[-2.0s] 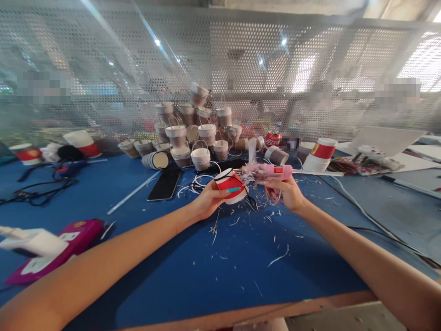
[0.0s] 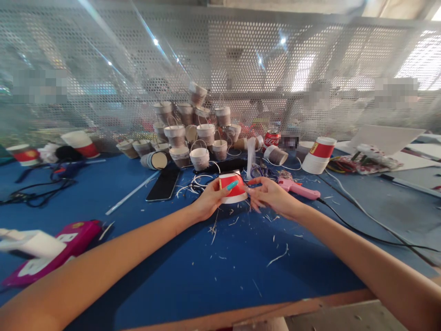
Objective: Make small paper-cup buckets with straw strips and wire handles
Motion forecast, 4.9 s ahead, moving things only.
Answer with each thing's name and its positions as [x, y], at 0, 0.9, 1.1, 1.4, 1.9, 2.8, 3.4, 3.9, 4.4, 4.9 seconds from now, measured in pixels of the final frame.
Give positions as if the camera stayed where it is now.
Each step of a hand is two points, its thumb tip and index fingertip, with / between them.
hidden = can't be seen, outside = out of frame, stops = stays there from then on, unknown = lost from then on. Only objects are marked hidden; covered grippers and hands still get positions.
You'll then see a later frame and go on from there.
red and white paper cup: [233, 188] [232, 195] [232, 195] [232, 195] [231, 195] [237, 198] stops
left hand: [233, 190]/[234, 180] [226, 188]/[241, 188] [229, 191]/[242, 187] [230, 192]/[241, 188] [228, 189]/[239, 188] [229, 198]/[241, 191] [226, 194]/[243, 191] [228, 202]/[242, 193] [229, 201]/[245, 194] [229, 201]/[247, 193]
right hand: [244, 189]/[250, 186] [254, 176]/[263, 194] [257, 174]/[262, 190] [259, 174]/[262, 188] [253, 175]/[256, 192] [254, 177]/[257, 193] [252, 176]/[256, 194] [249, 180]/[255, 195] stops

